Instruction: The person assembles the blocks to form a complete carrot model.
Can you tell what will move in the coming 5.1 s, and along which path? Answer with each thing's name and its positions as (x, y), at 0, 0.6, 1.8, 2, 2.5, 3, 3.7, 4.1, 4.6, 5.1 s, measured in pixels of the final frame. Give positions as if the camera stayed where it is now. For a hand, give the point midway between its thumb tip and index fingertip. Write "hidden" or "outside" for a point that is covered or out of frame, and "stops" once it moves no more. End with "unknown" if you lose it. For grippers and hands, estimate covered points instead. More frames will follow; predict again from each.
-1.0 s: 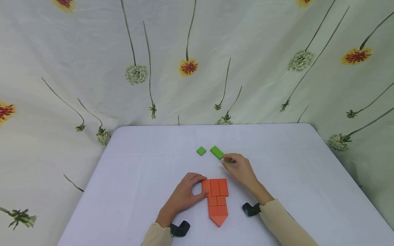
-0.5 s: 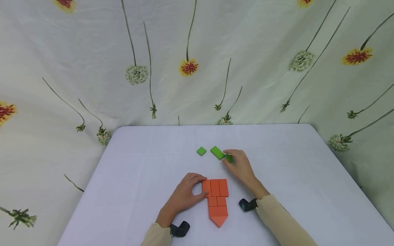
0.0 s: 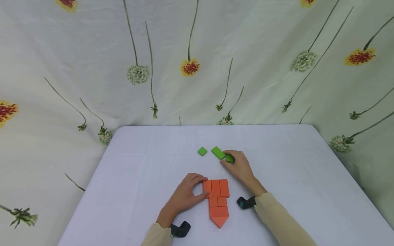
green rectangular block: (218, 153) (219, 153) (217, 164) (216, 169) (215, 175) stops
small green square block: (230, 159) (230, 159) (230, 159) (230, 159) (230, 159) (230, 159) (230, 159) (230, 159) (228, 162) (224, 167)
right hand: (215, 157) (216, 156) (216, 166) (215, 169) (214, 174) (214, 175) (217, 166) (220, 158) (219, 162) (216, 169)

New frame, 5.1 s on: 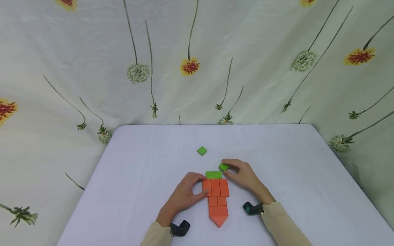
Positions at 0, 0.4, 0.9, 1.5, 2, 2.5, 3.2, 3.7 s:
small green square block: (202, 150) (202, 150) (202, 150) (202, 150) (202, 150) (202, 150) (204, 159) (205, 168)
right hand: (215, 168) (214, 169) (214, 167) (205, 154) (196, 148) (195, 149) (198, 158) (198, 166)

